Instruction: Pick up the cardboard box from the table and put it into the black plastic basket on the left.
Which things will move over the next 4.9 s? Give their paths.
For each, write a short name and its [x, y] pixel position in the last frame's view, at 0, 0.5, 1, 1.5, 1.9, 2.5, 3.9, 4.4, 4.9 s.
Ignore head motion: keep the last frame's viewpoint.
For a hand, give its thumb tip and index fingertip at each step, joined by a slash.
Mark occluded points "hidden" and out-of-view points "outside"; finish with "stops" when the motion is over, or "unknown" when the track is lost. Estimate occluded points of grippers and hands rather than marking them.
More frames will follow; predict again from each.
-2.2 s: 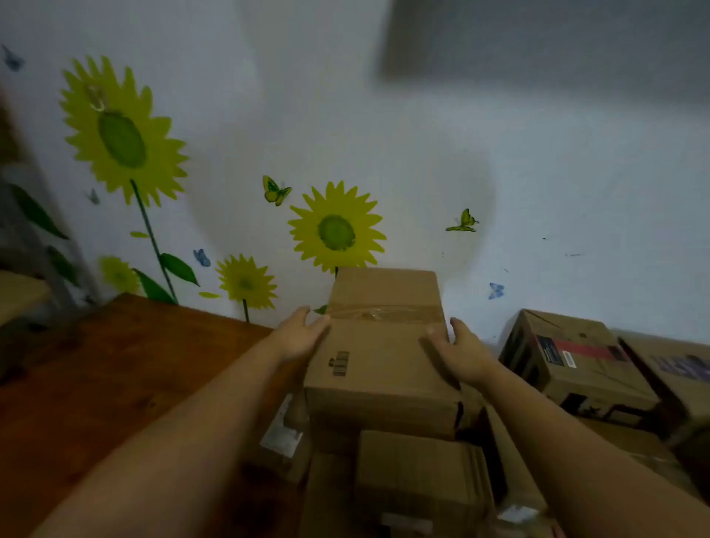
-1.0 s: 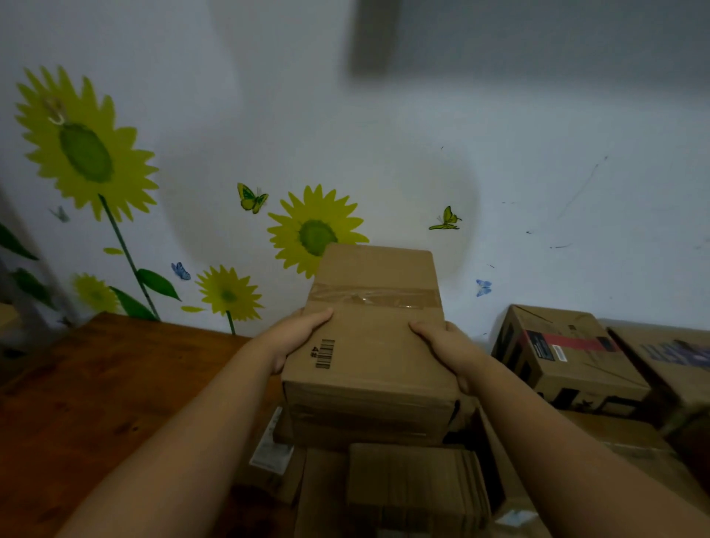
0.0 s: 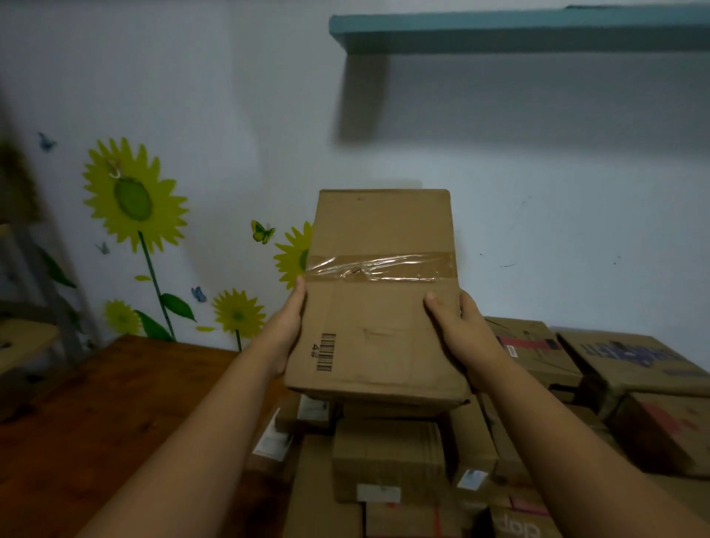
large taped brown cardboard box: [379, 297] [394, 318] [371, 342] [365, 342] [368, 321] [369, 304] [363, 361] [371, 338] [372, 312]
left hand: [305, 279]/[335, 304] [337, 270]/[334, 276] [328, 308]/[305, 292] [297, 250]/[327, 270] [272, 245]/[309, 266] [286, 253]/[316, 275] [283, 273]/[309, 301] [297, 279]/[318, 298] [296, 278]/[332, 309]
right hand: [430, 288]/[442, 280] [451, 333]/[466, 296] [483, 265]/[447, 293] [455, 279]/[428, 296] [477, 253]/[424, 289] [484, 258]/[421, 280] [447, 299]/[420, 315] [448, 338]/[427, 328] [446, 350]/[426, 316]

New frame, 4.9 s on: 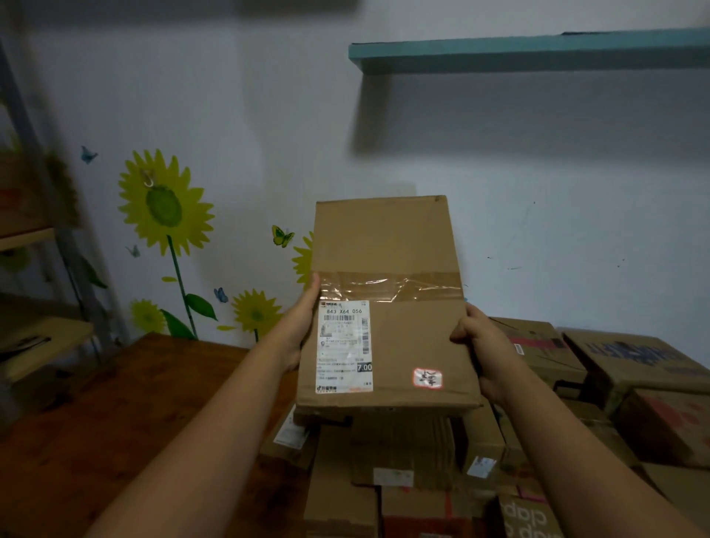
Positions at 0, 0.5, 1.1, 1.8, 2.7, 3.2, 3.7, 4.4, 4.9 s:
large taped brown cardboard box: [387, 304] [391, 287] [415, 289] [504, 295] outside hidden hidden outside outside
left hand: [321, 274]/[351, 302] [309, 274]/[345, 295] [330, 282]/[360, 293] [426, 292]/[446, 303] outside outside outside outside outside
right hand: [453, 338]/[435, 308] [440, 303]/[449, 297] [463, 309]/[465, 304] [568, 328]/[564, 325] unknown

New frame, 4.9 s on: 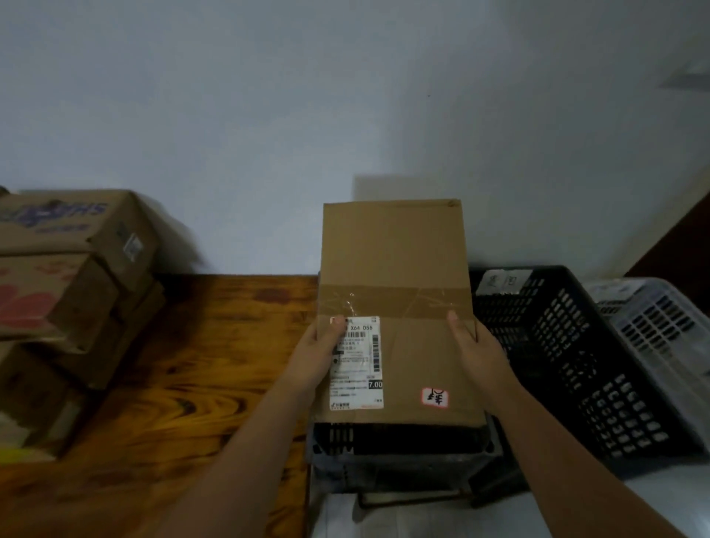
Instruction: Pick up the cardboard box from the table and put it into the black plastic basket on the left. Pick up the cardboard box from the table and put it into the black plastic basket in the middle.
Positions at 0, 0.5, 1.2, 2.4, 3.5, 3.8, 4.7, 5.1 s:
large taped brown cardboard box: [396, 313] [391, 346] [379, 351] [375, 354] [358, 341] stops
left hand: [347, 317]/[351, 324] [353, 342]/[355, 349] [343, 356]/[318, 343] [368, 380]/[353, 344] [237, 313]/[198, 283] outside unknown
right hand: [452, 311]/[444, 312] [432, 333]/[429, 340] [414, 339]/[411, 346] [388, 354]/[387, 330] [265, 260]/[268, 234] [13, 315]/[40, 254] outside outside

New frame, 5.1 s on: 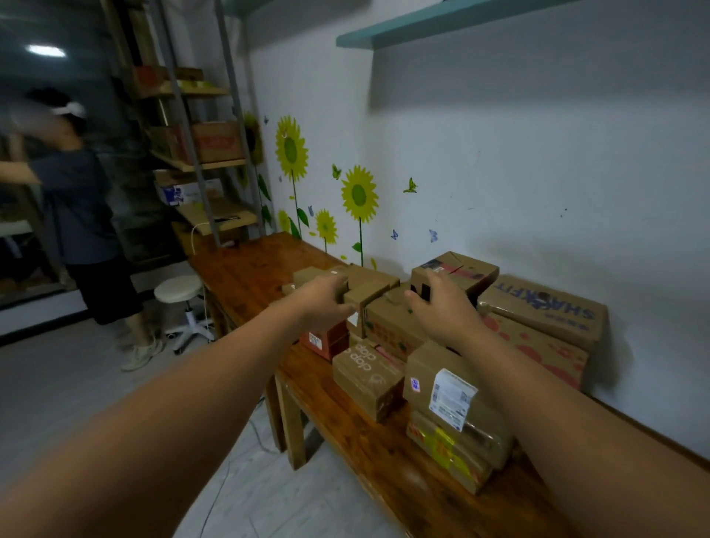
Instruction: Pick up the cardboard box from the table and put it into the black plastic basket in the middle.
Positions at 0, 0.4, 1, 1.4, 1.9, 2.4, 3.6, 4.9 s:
small cardboard box with red stripe: [455, 278] [455, 278] [455, 278] [455, 278] [453, 282] [458, 285] [408, 219] [413, 216]
left hand: [357, 304]/[349, 274] [369, 273]/[366, 248] [375, 246]/[380, 231] [395, 252]/[401, 238] [431, 259]/[428, 253] [442, 262]/[441, 265] [374, 197]/[385, 189] [384, 179]/[397, 197]
right hand: [404, 291]/[421, 278] [411, 267]/[434, 252] [415, 252]/[435, 251] [433, 261]/[457, 259] [461, 267]/[473, 272] [470, 276]/[475, 286] [417, 193]/[411, 211] [408, 218]/[422, 207]

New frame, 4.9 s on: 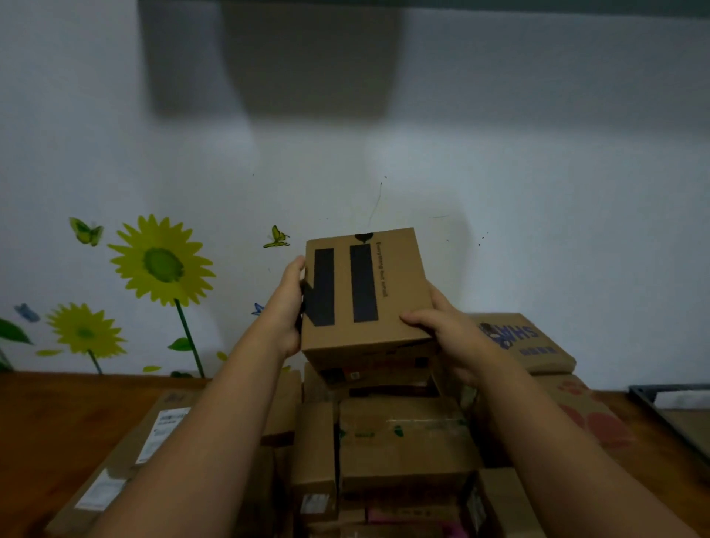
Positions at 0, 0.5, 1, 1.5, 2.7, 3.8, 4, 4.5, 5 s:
small cardboard box with red stripe: [366, 297] [384, 303] [376, 321] [375, 295] [390, 300] [388, 279] [387, 291] [381, 301] [396, 301]
left hand: [308, 254]/[337, 277] [344, 271]/[343, 259] [342, 263]/[363, 278] [320, 268]/[349, 269] [313, 276]/[342, 286] [329, 268]/[344, 277] [327, 261]/[330, 270] [323, 248]/[303, 243] [333, 277]/[345, 265]
right hand: [401, 315]/[403, 288] [421, 260]/[433, 270] [413, 286]/[410, 285] [421, 287]/[414, 274] [456, 245]/[492, 235] [444, 292]/[444, 300] [491, 276]/[462, 293] [450, 318]/[430, 327] [446, 296]/[428, 316]

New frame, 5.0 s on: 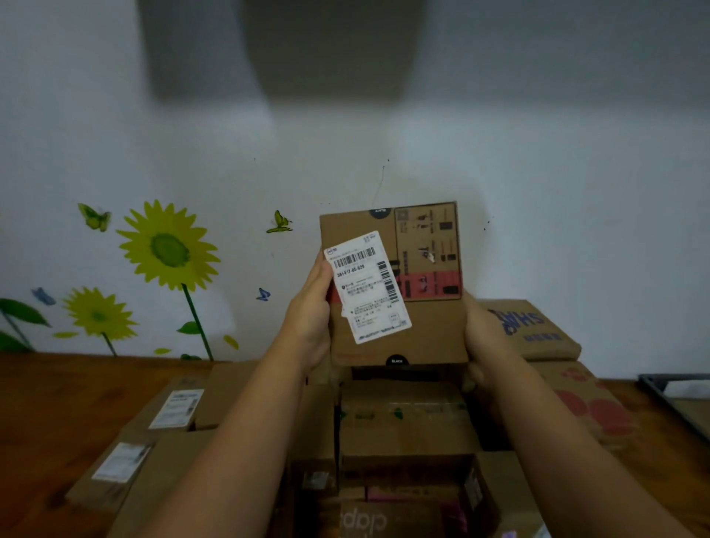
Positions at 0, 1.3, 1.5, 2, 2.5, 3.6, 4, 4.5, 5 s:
small cardboard box with red stripe: [394, 285] [440, 308] [448, 309] [596, 359] outside outside outside outside outside
left hand: [330, 260]/[343, 249] [372, 279]/[398, 294] [375, 282]/[404, 293] [510, 311]/[540, 330] outside outside outside outside outside
right hand: [444, 280]/[425, 300] [516, 298]/[464, 306] [530, 298]/[479, 311] [699, 373]/[659, 361] outside outside outside outside outside

